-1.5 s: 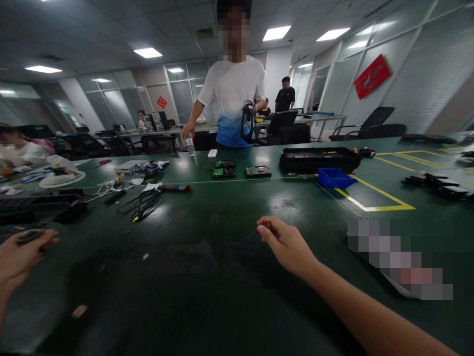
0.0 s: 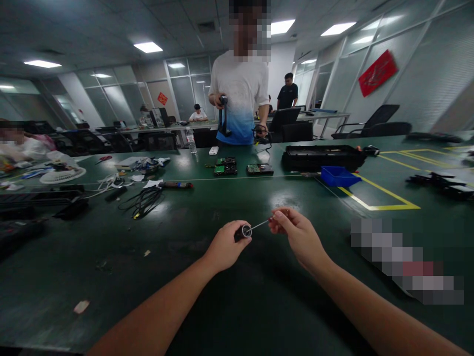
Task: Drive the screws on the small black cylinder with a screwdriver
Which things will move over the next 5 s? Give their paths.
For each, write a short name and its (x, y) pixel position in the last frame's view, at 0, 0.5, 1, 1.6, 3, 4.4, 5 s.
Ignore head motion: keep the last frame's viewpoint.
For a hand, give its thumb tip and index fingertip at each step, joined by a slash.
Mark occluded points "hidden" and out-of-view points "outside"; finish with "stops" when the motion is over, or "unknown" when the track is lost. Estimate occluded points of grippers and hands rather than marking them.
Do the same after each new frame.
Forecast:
right hand: (274, 211)/(271, 214) (268, 220)/(277, 228) (272, 215)/(270, 222) (274, 217)/(267, 215) (277, 211)/(273, 216) (273, 212)/(270, 217) (273, 213)/(271, 219)

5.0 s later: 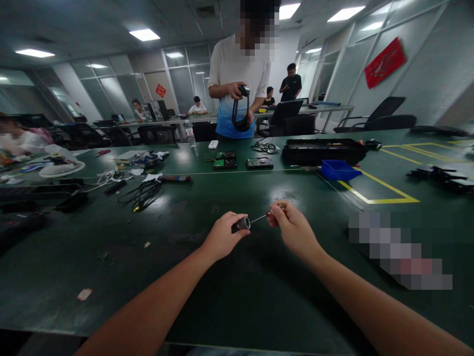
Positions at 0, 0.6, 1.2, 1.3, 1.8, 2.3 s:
small round end cap: (247, 223) (246, 225) (249, 228) (249, 229) (252, 232) (252, 232)
left hand: (249, 233)/(250, 218) (247, 233)/(249, 219) (249, 237)/(252, 223) (249, 237)/(252, 223) (245, 227)/(245, 215) (252, 220)/(250, 224)

